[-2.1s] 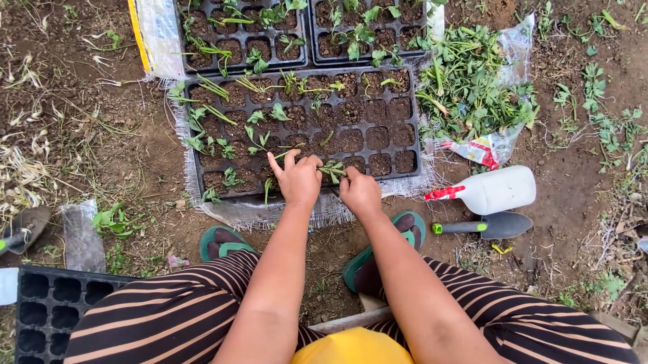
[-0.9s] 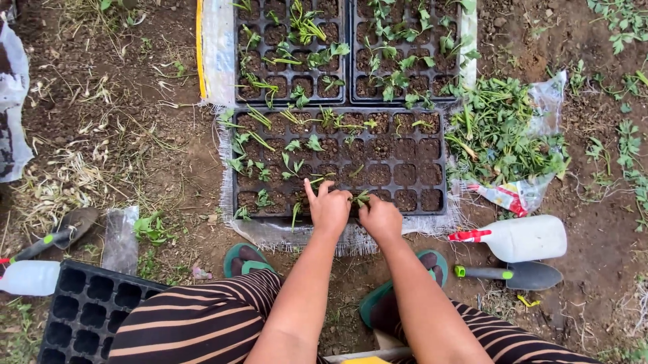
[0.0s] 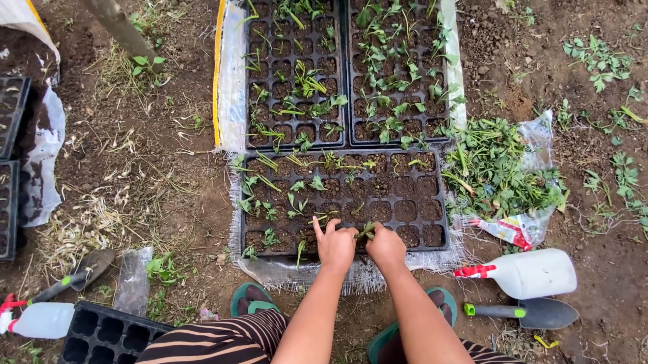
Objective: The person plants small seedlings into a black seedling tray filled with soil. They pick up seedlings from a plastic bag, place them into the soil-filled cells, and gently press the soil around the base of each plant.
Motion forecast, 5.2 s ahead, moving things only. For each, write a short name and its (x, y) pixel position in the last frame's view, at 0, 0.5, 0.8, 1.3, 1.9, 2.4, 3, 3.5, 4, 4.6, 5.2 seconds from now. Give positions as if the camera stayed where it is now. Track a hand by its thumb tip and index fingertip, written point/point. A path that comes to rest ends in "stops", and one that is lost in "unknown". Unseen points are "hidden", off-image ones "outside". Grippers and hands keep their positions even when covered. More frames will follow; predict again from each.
thin wooden stick: hidden (406, 231) (436, 207) (552, 165) (484, 171) (461, 184) (425, 205) (414, 212) (392, 211) stops
tiny green seedling: hidden hidden hidden hidden hidden (458, 196) (377, 208) (383, 218) hidden hidden hidden
left hand: (354, 241)/(357, 236) (354, 245)/(354, 238) (363, 256)/(355, 232) (368, 235)/(366, 221) (378, 200)/(378, 189) (424, 211)/(421, 205) (384, 206)/(387, 201) (396, 212)/(397, 209) (379, 203)/(381, 200) (380, 202)/(379, 203) (380, 204)/(384, 200)
right hand: (370, 238)/(371, 236) (418, 237)/(409, 233) (449, 216)/(442, 207) (570, 178)/(557, 168) (482, 175)/(479, 166) (461, 195)/(463, 189) (413, 204)/(411, 198) (401, 211)/(398, 206) (400, 217)/(398, 212) (399, 216)/(401, 215) (397, 212)/(401, 212)

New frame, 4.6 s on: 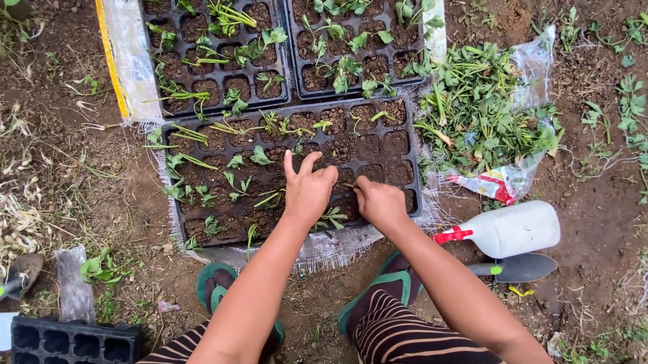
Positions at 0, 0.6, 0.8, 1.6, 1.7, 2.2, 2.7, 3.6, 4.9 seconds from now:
thin wooden stick: (349, 185) (348, 183) (347, 184) (369, 173) (372, 172) (386, 165) (497, 116) hidden (389, 184)
small thin-stemmed seedling: hidden hidden hidden hidden hidden hidden hidden (494, 70) (357, 175)
left hand: (331, 181)/(330, 184) (333, 182)/(337, 177) (329, 184)/(336, 178) (332, 184)/(339, 173) (331, 186)/(336, 174) (326, 188)/(333, 181) (340, 190)/(347, 183) (327, 204)/(336, 200) (361, 180)/(367, 167)
right hand: (358, 193)/(362, 190) (356, 190)/(360, 189) (355, 191)/(360, 190) (351, 186)/(353, 187) (351, 186)/(352, 186) (397, 175)/(398, 173) (503, 119)/(495, 123) (501, 75)/(504, 70) (399, 193)/(385, 180)

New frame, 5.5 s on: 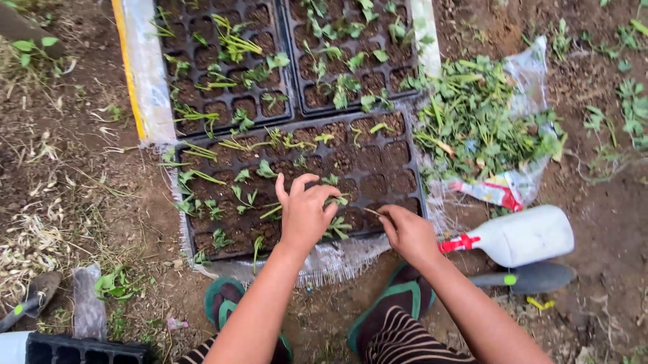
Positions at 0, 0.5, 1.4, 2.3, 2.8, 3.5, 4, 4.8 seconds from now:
thin wooden stick: (373, 211) (389, 189) (379, 157) (382, 155) (377, 155) hidden hidden (482, 139)
small thin-stemmed seedling: (337, 200) (348, 179) (369, 151) (372, 150) (369, 150) (366, 157) (356, 154) (356, 154)
left hand: (331, 201)/(337, 194) (340, 180)/(347, 174) (357, 147)/(361, 143) (360, 148)/(363, 147) (358, 149)/(361, 148) (352, 155)/(357, 146) (357, 168)/(362, 164) (377, 180)/(384, 181)
right hand: (381, 217)/(378, 209) (399, 198)/(398, 192) (386, 162)/(388, 162) (389, 160)/(388, 158) (385, 162)/(386, 162) (384, 159)/(385, 162) (452, 160)/(450, 156) (469, 140)/(471, 139)

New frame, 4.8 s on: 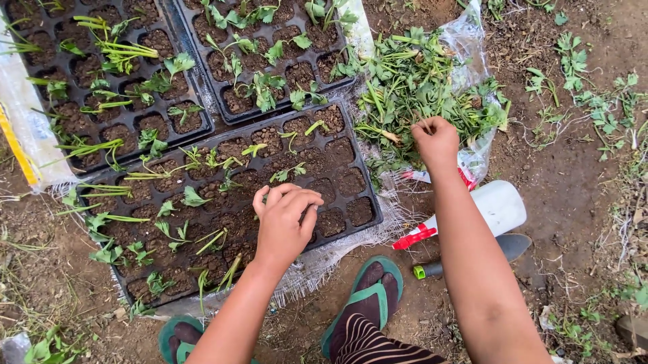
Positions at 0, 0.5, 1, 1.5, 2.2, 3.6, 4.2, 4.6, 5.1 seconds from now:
thin wooden stick: (426, 126) (469, 74) (473, 69) (512, 94) hidden (329, 202) (328, 199) (326, 194) (324, 193)
broad-leafed seedling: hidden hidden hidden (491, 91) (414, 139) (296, 194) (309, 190) stops
left hand: (313, 204)/(321, 204) (311, 208)/(319, 208) (314, 206)/(323, 206) (325, 217)/(334, 214) (362, 221)/(368, 210) (297, 206)/(293, 193) (306, 204)/(299, 185) (307, 203)/(299, 184) (309, 199)/(305, 188)
right hand: (413, 129)/(415, 127) (454, 91)/(451, 70) (448, 76)/(453, 73) (489, 97)/(502, 85) (405, 145)/(412, 131) (339, 215)/(336, 206) (337, 209)/(335, 204) (338, 204)/(336, 199) (334, 203)/(332, 199)

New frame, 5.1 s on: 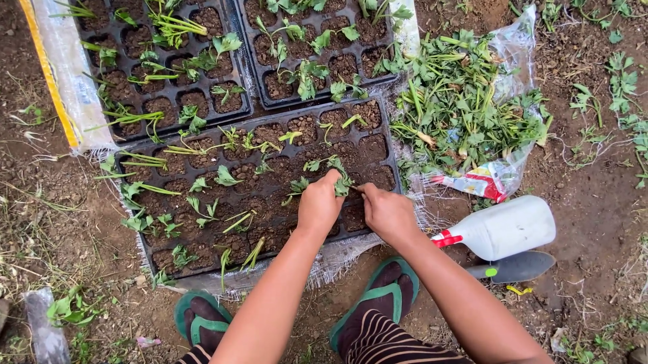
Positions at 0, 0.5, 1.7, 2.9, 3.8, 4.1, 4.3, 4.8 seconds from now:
thin wooden stick: (355, 188) (358, 189) (506, 107) (371, 218) hidden hidden hidden hidden
dark green leafy seedling: hidden hidden hidden (335, 220) (363, 219) stops
left hand: (341, 192)/(338, 181) (344, 191)/(339, 176) (336, 224)/(343, 207) (333, 223)/(337, 211) (342, 219)/(345, 217) (343, 220)/(345, 219) (344, 222)/(348, 220) (337, 226)/(346, 214)
right hand: (365, 198)/(362, 195) (368, 199)/(366, 195) (492, 109)/(490, 109) (391, 233)/(379, 217) (379, 230)/(378, 229) (378, 232)/(376, 227) (373, 229)/(370, 225) (373, 227)/(372, 223)

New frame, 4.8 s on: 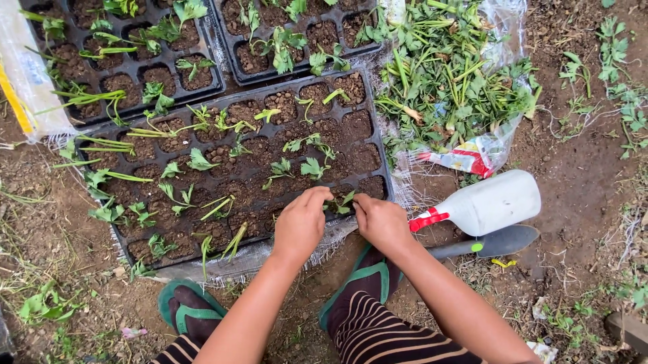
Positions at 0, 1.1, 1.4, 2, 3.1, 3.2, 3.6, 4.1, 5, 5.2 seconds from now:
thin wooden stick: hidden (479, 90) (519, 84) (402, 138) (365, 135) (364, 132) (369, 128) (364, 128) (361, 141) (374, 135)
pale green stalk seedling: hidden (467, 80) (488, 90) (365, 154) (355, 128) (356, 129) (356, 128) (355, 125) (355, 128) hidden
left hand: (319, 208)/(328, 195) (337, 205)/(352, 207) (345, 198)/(360, 201) (368, 155)/(374, 151) (351, 123)/(356, 120) (351, 122)/(357, 121) (348, 121)/(356, 119) (351, 124)/(356, 117) stops
right hand: (356, 208)/(355, 204) (458, 98)/(463, 92) (499, 93)/(498, 88) (404, 154)/(389, 141) (369, 143)/(368, 141) (369, 140)/(368, 136) (379, 136)/(377, 133) (374, 136)/(376, 138) (371, 151)/(369, 146) (384, 143)/(384, 140)

